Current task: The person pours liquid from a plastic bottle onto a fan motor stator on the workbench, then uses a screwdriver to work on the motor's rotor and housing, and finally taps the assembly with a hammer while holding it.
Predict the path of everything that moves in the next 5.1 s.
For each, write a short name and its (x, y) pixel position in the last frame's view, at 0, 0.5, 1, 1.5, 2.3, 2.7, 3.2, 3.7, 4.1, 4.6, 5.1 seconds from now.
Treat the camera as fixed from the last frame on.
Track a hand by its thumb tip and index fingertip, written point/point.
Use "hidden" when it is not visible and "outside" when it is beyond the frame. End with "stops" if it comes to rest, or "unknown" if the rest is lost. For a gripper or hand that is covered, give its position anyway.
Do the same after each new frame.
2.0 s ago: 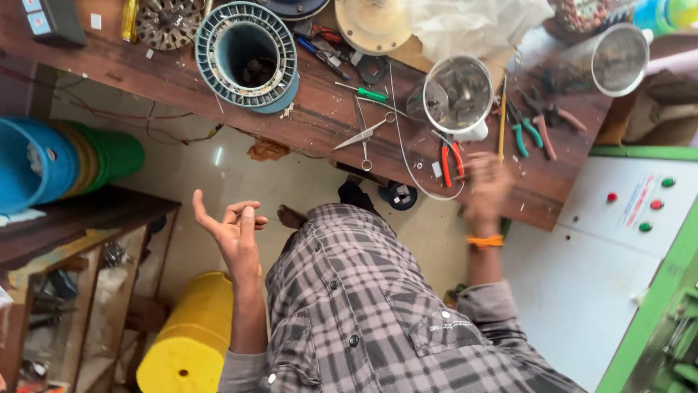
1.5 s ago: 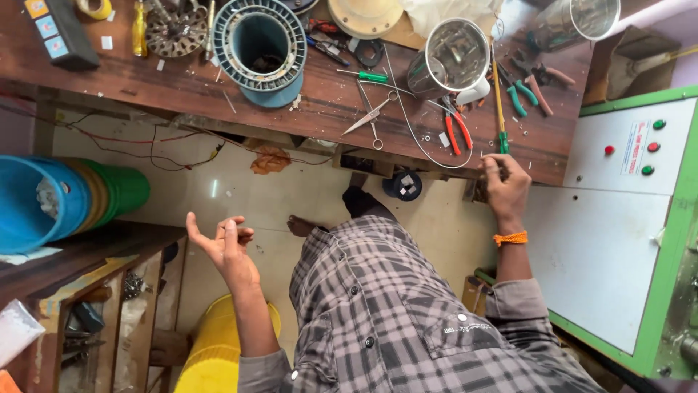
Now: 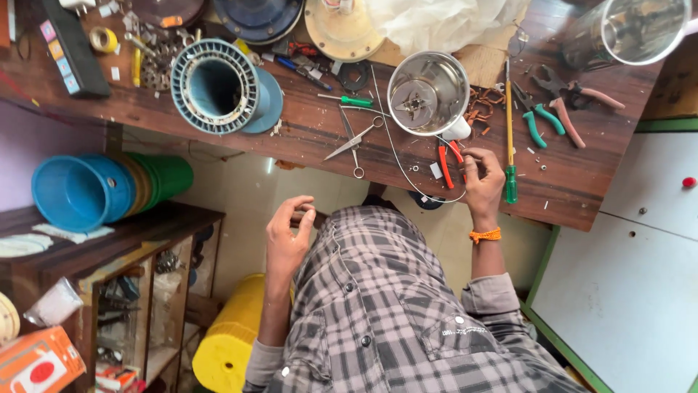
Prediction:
short steel mixer jar with white handle: (428, 94) (428, 94) (428, 94) (428, 94) (428, 94) (428, 94) (428, 94) (407, 84) (418, 75) (413, 84) (413, 84)
left hand: (312, 211)/(309, 198) (322, 197)/(321, 182) (272, 189)/(267, 177) (219, 282)/(218, 275) (166, 283)/(170, 273) (199, 250)/(202, 241) (236, 218)/(238, 210) (289, 190)/(294, 183) (262, 168)/(266, 160) (245, 177)/(249, 167) (265, 187)/(266, 175)
right hand: (469, 156)/(466, 152) (450, 147)/(461, 119) (368, 150)/(369, 144) (311, 115)/(308, 103) (251, 334)/(265, 319) (302, 294)/(310, 282) (399, 158)/(411, 145) (391, 126)/(412, 114) (380, 119)/(402, 96) (479, 108)/(487, 101) (585, 31)/(618, 34)

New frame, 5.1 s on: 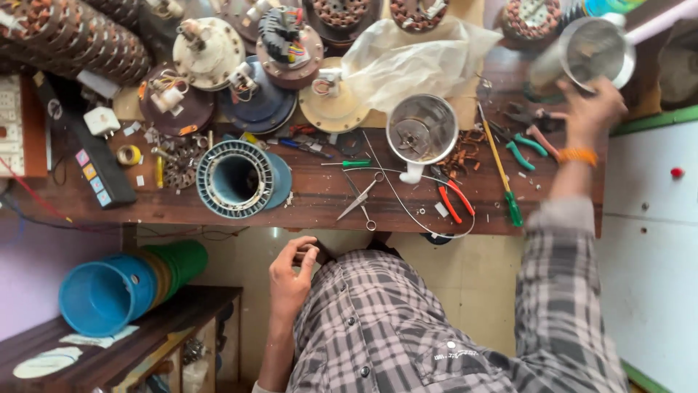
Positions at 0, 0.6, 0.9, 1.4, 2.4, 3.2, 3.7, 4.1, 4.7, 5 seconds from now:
short steel mixer jar with white handle: (421, 130) (421, 130) (421, 130) (355, 230) outside hidden hidden hidden hidden hidden
tall steel mixer jar with white handle: (583, 57) (433, 118) (458, 106) (375, 194) (208, 373) hidden hidden hidden hidden hidden
left hand: (312, 250)/(310, 239) (297, 247)/(296, 236) (308, 243)/(306, 230) (297, 288)/(294, 281) outside outside outside outside outside outside
right hand: (553, 75)/(580, 72) (435, 163)/(456, 135) (460, 136)/(500, 98) (342, 196)/(338, 163) outside unknown

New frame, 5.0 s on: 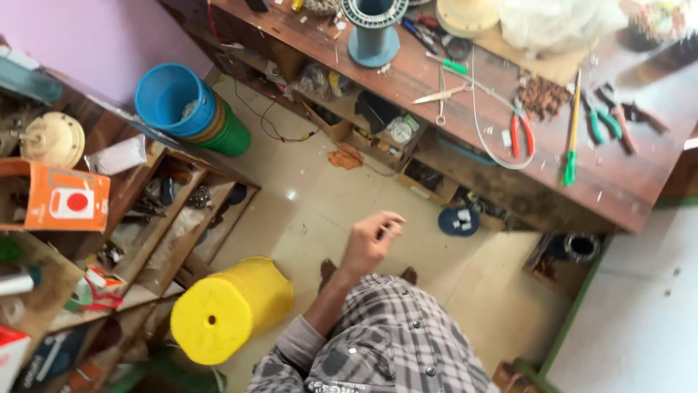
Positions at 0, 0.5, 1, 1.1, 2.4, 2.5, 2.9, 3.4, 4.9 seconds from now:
slotted metal fan stator with shaft: (321, 5) (321, 5) (321, 5) outside (360, 29) (358, 25) (358, 20) (351, 27) (351, 34)
small green-handled screwdriver: (452, 64) (452, 64) (452, 64) (452, 64) (452, 64) (452, 64) (429, 65) (386, 45) (369, 42)
left hand: (392, 226)/(394, 219) (306, 25)/(290, 6) outside outside outside outside outside outside (364, 6)/outside
right hand: (447, 327)/(445, 329) (468, 210)/(463, 207) (390, 207)/(390, 209) (386, 195)/(387, 197) (416, 100)/(416, 97) (424, 79)/(429, 73) (429, 53)/(437, 44) (382, 34)/(389, 22) (367, 34)/(373, 26)

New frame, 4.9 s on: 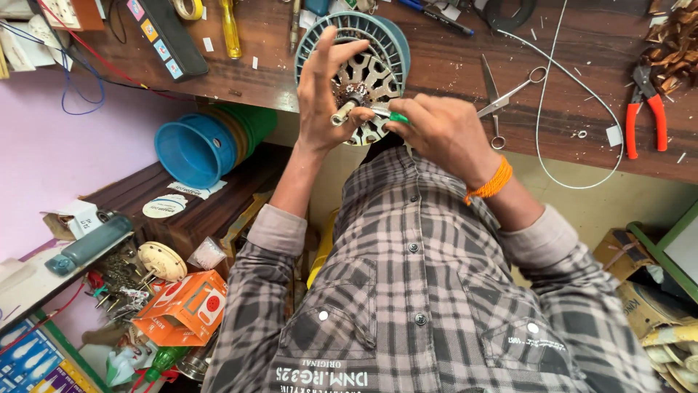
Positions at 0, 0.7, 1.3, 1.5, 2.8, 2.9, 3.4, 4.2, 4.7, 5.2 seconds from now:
slotted metal fan stator with shaft: (362, 98) (360, 93) (357, 89) (358, 87) (375, 93) (373, 93) (347, 93) (344, 78) (341, 75) (347, 77)
small green-handled screwdriver: (395, 116) (485, 148) (477, 169) (479, 169) (520, 166) (512, 170) (502, 186) (525, 153) (385, 71) (401, 109)
left hand: (374, 120)/(335, 32) (350, 114)/(369, 80) (342, 93)/(360, 90) (343, 94)/(364, 87) (354, 111)/(355, 85) (356, 111)/(363, 88) (323, 95)/(346, 91) (340, 95)/(336, 63) (341, 92)/(328, 70) (346, 93)/(336, 70)
right hand: (391, 129)/(396, 111) (483, 147)/(484, 141) (479, 169)/(479, 163) (479, 170)/(480, 163) (525, 160)/(515, 154) (519, 165)/(509, 158) (513, 186)/(503, 177) (528, 157)/(528, 149) (384, 80)/(389, 64) (406, 113)/(410, 99)

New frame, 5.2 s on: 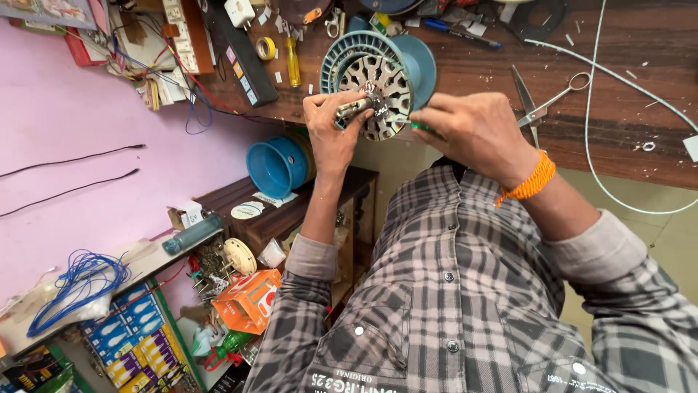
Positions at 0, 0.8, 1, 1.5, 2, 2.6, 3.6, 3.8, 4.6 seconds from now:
slotted metal fan stator with shaft: (373, 98) (378, 100) (379, 98) (381, 97) (384, 96) (385, 93) (385, 94) (383, 93) (383, 86)
small green-handled screwdriver: (417, 124) (424, 121) (413, 120) (421, 124) (417, 119) (420, 115) (409, 108) (410, 109) (421, 122)
left hand: (372, 113)/(361, 93) (377, 113)/(370, 91) (377, 112)/(371, 91) (379, 110)/(373, 88) (383, 110)/(377, 88) (384, 105)/(378, 84) (384, 108)/(379, 86) (382, 106)/(377, 84) (380, 102)/(376, 80)
right hand: (418, 128)/(421, 114) (416, 132)/(403, 117) (410, 134)/(402, 119) (427, 137)/(412, 121) (420, 130)/(410, 114) (428, 128)/(410, 109) (421, 127)/(403, 108) (420, 126)/(402, 106) (422, 128)/(416, 114)

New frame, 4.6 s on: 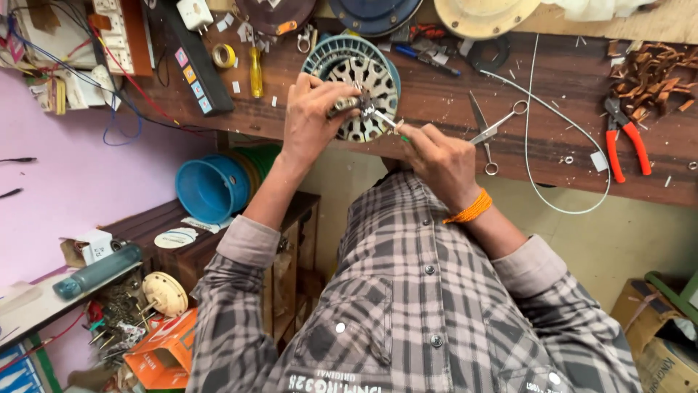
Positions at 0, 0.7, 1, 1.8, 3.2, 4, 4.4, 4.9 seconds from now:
small green-handled screwdriver: (401, 133) (412, 150) (390, 139) (385, 127) (390, 113) (389, 138) (378, 123) (380, 125)
right hand: (402, 140)/(397, 125) (406, 152)/(407, 140) (389, 147)/(386, 128) (386, 141)/(377, 118) (391, 124)/(386, 103) (388, 144)/(386, 126) (382, 144)/(378, 123) (384, 142)/(376, 117)

